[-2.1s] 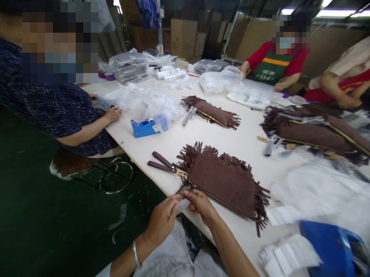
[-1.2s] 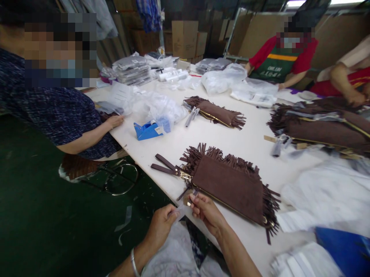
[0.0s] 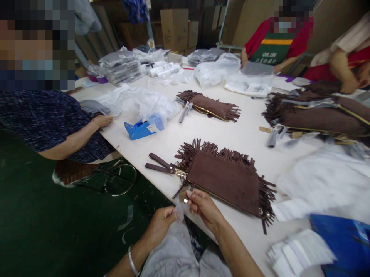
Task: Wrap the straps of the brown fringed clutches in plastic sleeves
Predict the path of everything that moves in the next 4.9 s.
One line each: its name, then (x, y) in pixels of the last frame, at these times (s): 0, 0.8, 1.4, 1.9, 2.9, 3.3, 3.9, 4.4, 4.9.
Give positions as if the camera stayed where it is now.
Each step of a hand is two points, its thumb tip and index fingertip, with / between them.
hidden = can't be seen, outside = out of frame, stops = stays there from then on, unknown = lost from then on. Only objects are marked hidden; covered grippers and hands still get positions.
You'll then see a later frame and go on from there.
small clear plastic sleeve: (179, 212) (177, 210) (183, 214) (181, 215) (173, 214) (170, 212) (172, 211) (178, 209) (186, 211)
left hand: (181, 212)/(180, 221) (175, 211)/(174, 216) (181, 223)/(180, 218) (177, 221)/(174, 227) (166, 216)/(164, 220) (164, 213)/(164, 217) (166, 213)/(164, 219) (173, 211)/(171, 218) (179, 212)/(177, 220)
right hand: (189, 191)/(188, 198) (199, 200)/(201, 192) (187, 217)/(190, 225) (181, 225)/(182, 222) (189, 196)/(193, 196) (186, 195)/(192, 202) (187, 192)/(186, 199) (188, 192)/(187, 198) (191, 192)/(192, 202)

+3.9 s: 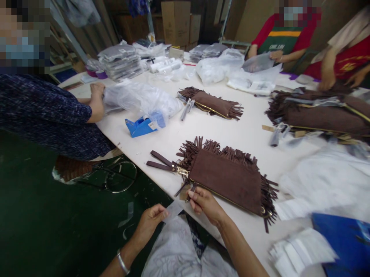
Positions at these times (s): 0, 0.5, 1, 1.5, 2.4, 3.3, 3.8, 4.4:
small clear plastic sleeve: (174, 209) (181, 208) (189, 210) (188, 210) (190, 202) (194, 197) (192, 197) (197, 196)
left hand: (168, 211)/(167, 217) (175, 209)/(173, 217) (182, 210)/(180, 218) (185, 208)/(185, 215) (190, 196)/(193, 199) (190, 186)/(195, 191) (198, 182)/(199, 188) (199, 180)/(198, 188)
right hand: (191, 191)/(189, 197) (191, 191)/(190, 197) (195, 191)/(195, 200) (197, 190)/(194, 201) (197, 194)/(196, 201) (200, 188)/(199, 196) (200, 193)/(199, 202) (203, 190)/(202, 199)

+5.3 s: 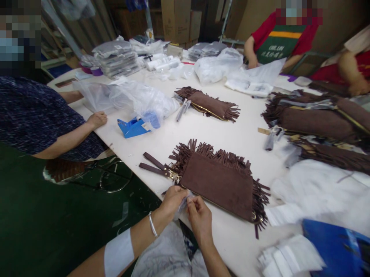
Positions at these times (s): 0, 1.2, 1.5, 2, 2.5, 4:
left hand: (191, 193)/(187, 196) (189, 184)/(188, 194) (183, 189)/(187, 196) (192, 193)/(189, 198) (190, 190)/(190, 195) (188, 192)/(187, 194)
right hand: (191, 198)/(190, 206) (193, 194)/(191, 199) (193, 193)/(191, 199) (195, 196)/(193, 200) (195, 197)/(193, 199) (190, 201)/(185, 199)

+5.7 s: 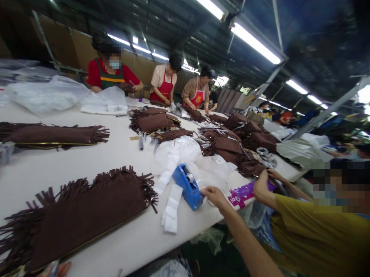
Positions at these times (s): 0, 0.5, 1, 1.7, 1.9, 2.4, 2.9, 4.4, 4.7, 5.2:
brown fringed clutch: hidden hidden (86, 219) (79, 221) (80, 220) (81, 222) (82, 220) (94, 215) stops
piece of clear tape: (199, 191) (207, 199) (162, 222) outside hidden hidden hidden hidden hidden hidden
right hand: (202, 190)/(203, 196) (207, 197)/(208, 203) unknown

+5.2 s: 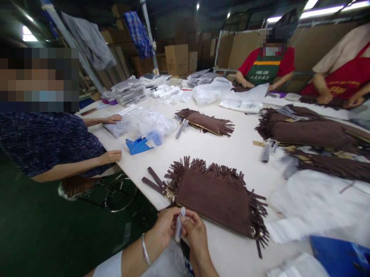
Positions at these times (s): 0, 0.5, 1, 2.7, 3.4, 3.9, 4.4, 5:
small dark thread snips: hidden hidden hidden hidden hidden hidden (178, 268) (177, 251)
right hand: (183, 218)/(182, 214) (183, 216)/(182, 212) (182, 217)/(181, 213) (180, 220)/(183, 216) (178, 227)/(183, 224) (176, 244)/(177, 240) (177, 248)/(179, 250) (178, 252)/(177, 250)

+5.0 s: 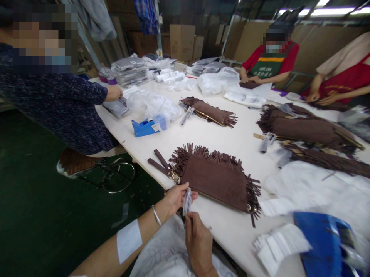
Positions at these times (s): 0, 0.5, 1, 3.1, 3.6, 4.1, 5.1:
brown fringed clutch: (214, 182) (215, 182) (214, 181) (211, 173) hidden hidden (215, 172)
long clear plastic sleeve: hidden hidden hidden hidden (290, 246) (285, 206) (207, 220)
right hand: (188, 219)/(185, 218) (185, 222)/(184, 220) (189, 219)/(187, 218) (217, 189)/(216, 187) (306, 250)/(305, 252) (281, 213)/(278, 215) (231, 214)/(234, 225)

